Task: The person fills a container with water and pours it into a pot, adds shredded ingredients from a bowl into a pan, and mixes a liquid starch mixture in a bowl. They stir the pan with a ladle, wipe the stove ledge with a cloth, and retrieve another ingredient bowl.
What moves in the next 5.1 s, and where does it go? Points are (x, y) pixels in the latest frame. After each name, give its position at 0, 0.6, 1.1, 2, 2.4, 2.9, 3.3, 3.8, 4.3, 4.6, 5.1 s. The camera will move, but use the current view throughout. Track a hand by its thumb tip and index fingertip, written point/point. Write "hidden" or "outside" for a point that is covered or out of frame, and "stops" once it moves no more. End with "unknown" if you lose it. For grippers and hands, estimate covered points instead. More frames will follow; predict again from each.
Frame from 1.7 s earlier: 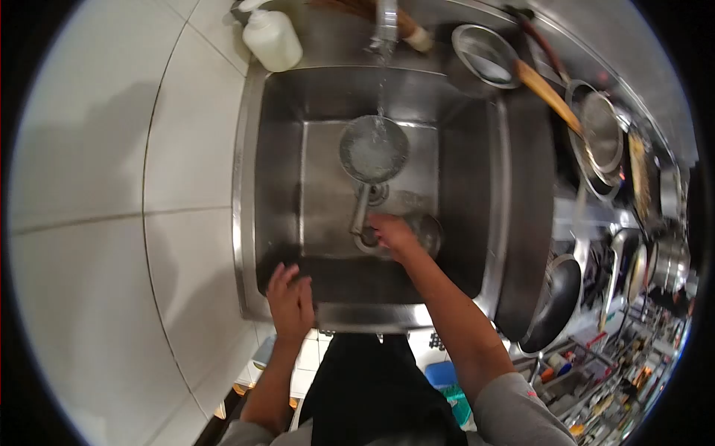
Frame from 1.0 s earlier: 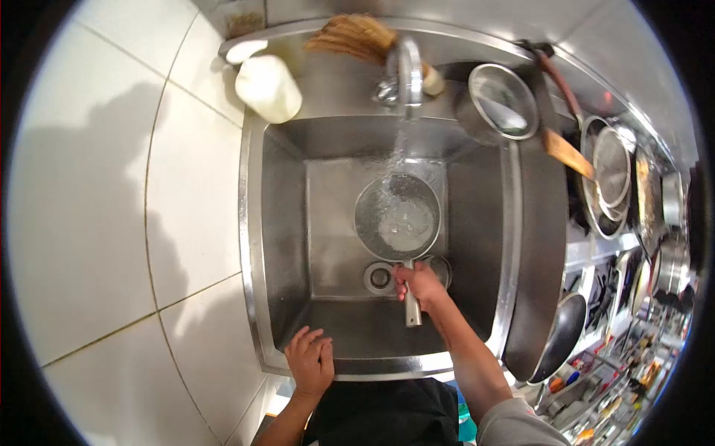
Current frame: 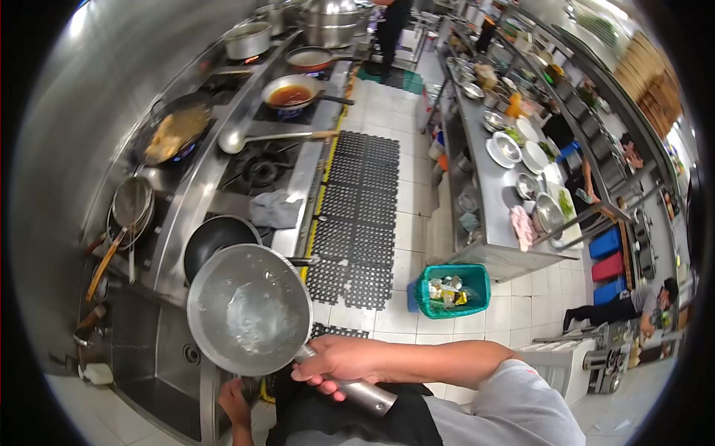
steel saucepan with tubular handle: (250, 310) (444, 150) (435, 76) (363, 16) (314, 5) (283, 3) (272, 9) (264, 7) (259, 7) stops
left hand: (233, 383)/(239, 383) (313, 329)/(318, 337) (336, 218)/(340, 223) (368, 182)/(372, 186) (365, 147)/(369, 152) (375, 147)/(378, 150) (375, 141)/(378, 144) stops
right hand: (292, 374)/(306, 374) (462, 201)/(465, 202) (454, 105)/(457, 106) (382, 24)/(383, 24) (330, 4)/(331, 5) (290, 1)/outside (275, 6)/(278, 4) (271, 11)/(275, 8) (268, 14)/(272, 12) stops

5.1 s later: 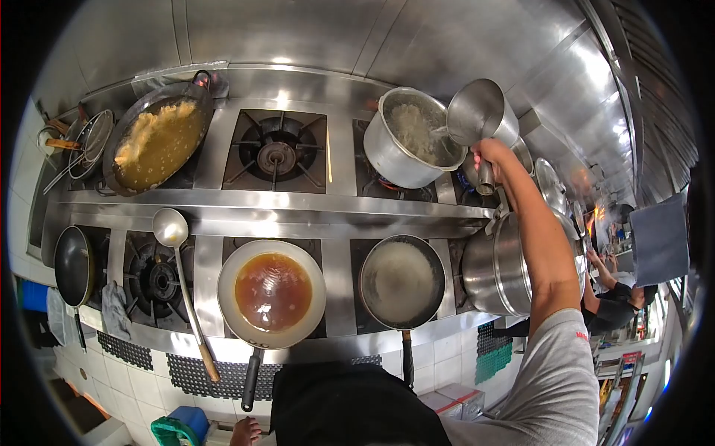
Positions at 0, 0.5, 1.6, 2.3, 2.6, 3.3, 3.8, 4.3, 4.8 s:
steel saucepan with tubular handle: (481, 114) (546, 161) hidden hidden hidden hidden hidden hidden hidden
left hand: (254, 412)/(257, 412) (240, 407)/(241, 407) (295, 445)/(287, 444) (239, 425)/(231, 421) (223, 374)/(222, 372) (244, 338)/(244, 338) (277, 431)/(275, 422) outside outside
right hand: (472, 147)/(474, 152) (560, 187)/(546, 188) (456, 410)/(451, 409) (432, 415)/(416, 415) (390, 424)/(382, 419) outside outside outside outside

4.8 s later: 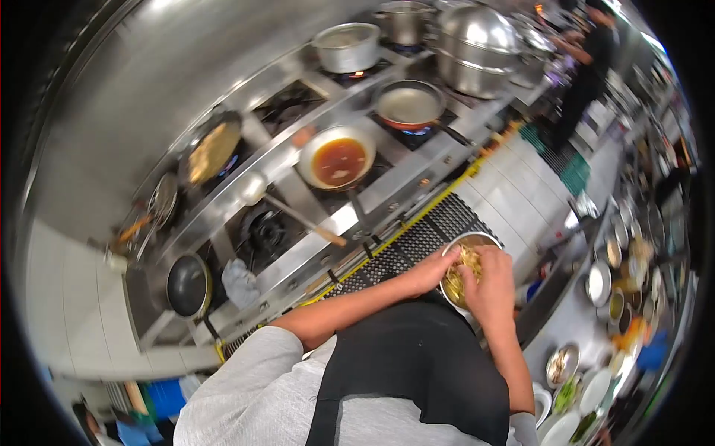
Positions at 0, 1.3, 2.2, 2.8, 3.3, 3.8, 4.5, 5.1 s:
small steel mixing bowl: (470, 271) (320, 188) (304, 139) (256, 162) (219, 213) (207, 237) (214, 238) (214, 241)
handful of shredded meat and vegetables: (463, 274) hidden (305, 131) (329, 109) (331, 126) (332, 132) (336, 147) (340, 150)
left hand: (457, 248)/(465, 248) (321, 193)/(334, 197) (295, 133)/(311, 146) (243, 178)/(261, 178) (213, 239)/(230, 233) (207, 264)/(223, 255) (215, 261)/(231, 253) (218, 264)/(232, 255)
right hand: (471, 268)/(481, 253) (320, 211)/(325, 198) (310, 118)/(301, 131) (333, 93)/(324, 101) (328, 114)/(327, 119) (327, 122)/(327, 125) (331, 142)/(331, 142) (338, 150)/(341, 148)

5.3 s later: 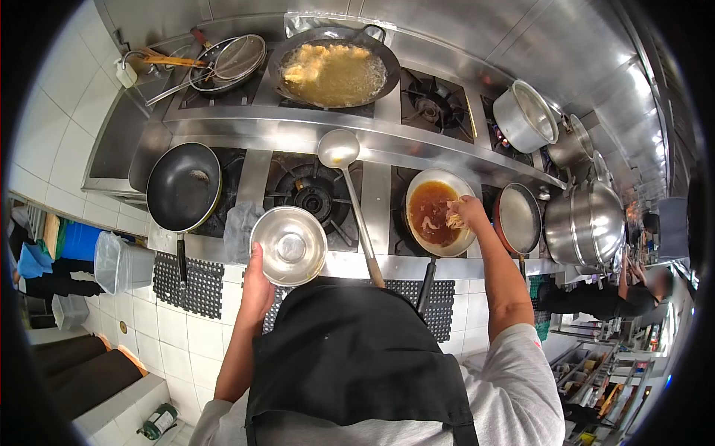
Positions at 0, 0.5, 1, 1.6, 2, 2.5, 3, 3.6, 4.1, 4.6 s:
small steel mixing bowl: (288, 245) (287, 250) (289, 250) (288, 252) (288, 251) (289, 251) (290, 251) (289, 251) (289, 252) (327, 207)
handful of shredded meat and vegetables: (456, 215) (457, 214) (462, 216) (459, 219) (461, 221) (459, 219) (463, 215) (462, 215) (462, 215) (426, 200)
left hand: (254, 245)/(274, 237) (253, 249)/(273, 242) (257, 249)/(276, 241) (257, 251)/(274, 244) (257, 251)/(273, 244) (258, 251)/(275, 246) (259, 251)/(276, 245) (258, 251)/(276, 245) (259, 253)/(275, 247) (318, 189)/(322, 188)
right hand: (451, 208)/(453, 205) (454, 206)/(457, 209) (457, 207)/(456, 204) (458, 208)/(456, 214) (461, 215)/(460, 209) (459, 212)/(456, 211) (463, 209)/(458, 202) (462, 209)/(461, 201) (462, 208)/(457, 204) (426, 188)/(423, 186)

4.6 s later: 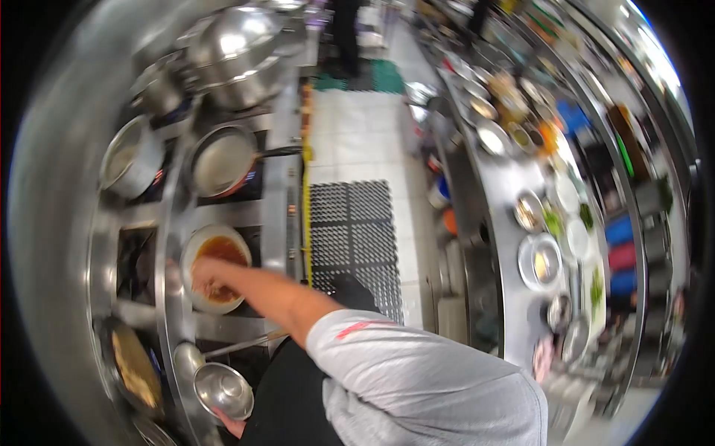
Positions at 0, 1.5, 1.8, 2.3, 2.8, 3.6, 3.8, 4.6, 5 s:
small steel mixing bowl: (223, 391) (222, 398) (237, 418) (247, 425) stops
handful of shredded meat and vegetables: (208, 285) (202, 278) (192, 276) (206, 267) (204, 271) (209, 270) (206, 271) (212, 262) (216, 255)
left hand: (208, 406)/(212, 392) (216, 420)/(217, 402) (237, 437)/(235, 419) (249, 445)/(246, 430) (241, 440)/(239, 423) (241, 440)/(239, 423) unknown
right hand: (197, 289)/(196, 291) (194, 275)/(190, 278) (186, 275)/(189, 274) (191, 263)/(198, 265) (194, 264)/(195, 269) (198, 270)/(198, 270) (198, 271)/(195, 271) (203, 261)/(203, 261) (207, 256)/(208, 256)

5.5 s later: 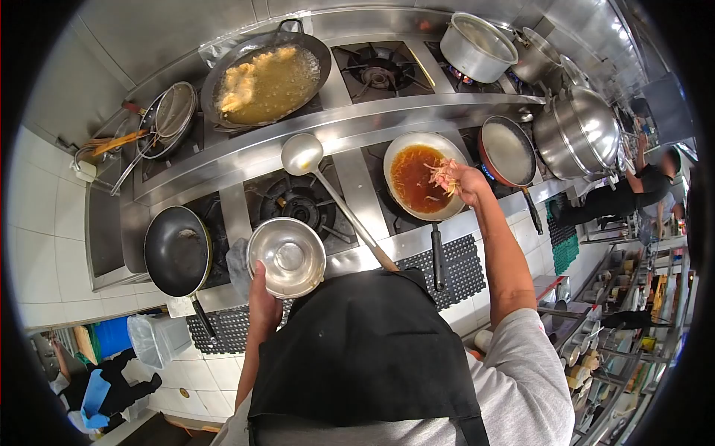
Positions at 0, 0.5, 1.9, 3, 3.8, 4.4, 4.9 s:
small steel mixing bowl: (286, 258) (284, 255) (281, 254) (287, 252) (284, 259) (280, 321) (280, 370)
left hand: (257, 263)/(274, 252) (256, 262)/(272, 249) (255, 261)/(270, 248) (260, 258)/(274, 246) (258, 267)/(273, 257) (258, 340)/(268, 321) (265, 393)/(269, 374)
right hand: (449, 166)/(442, 165) (450, 162)/(447, 173) (449, 165)/(446, 154) (452, 153)/(451, 155) (445, 165)/(444, 162) (444, 156)/(444, 158) (465, 136)/(466, 135)

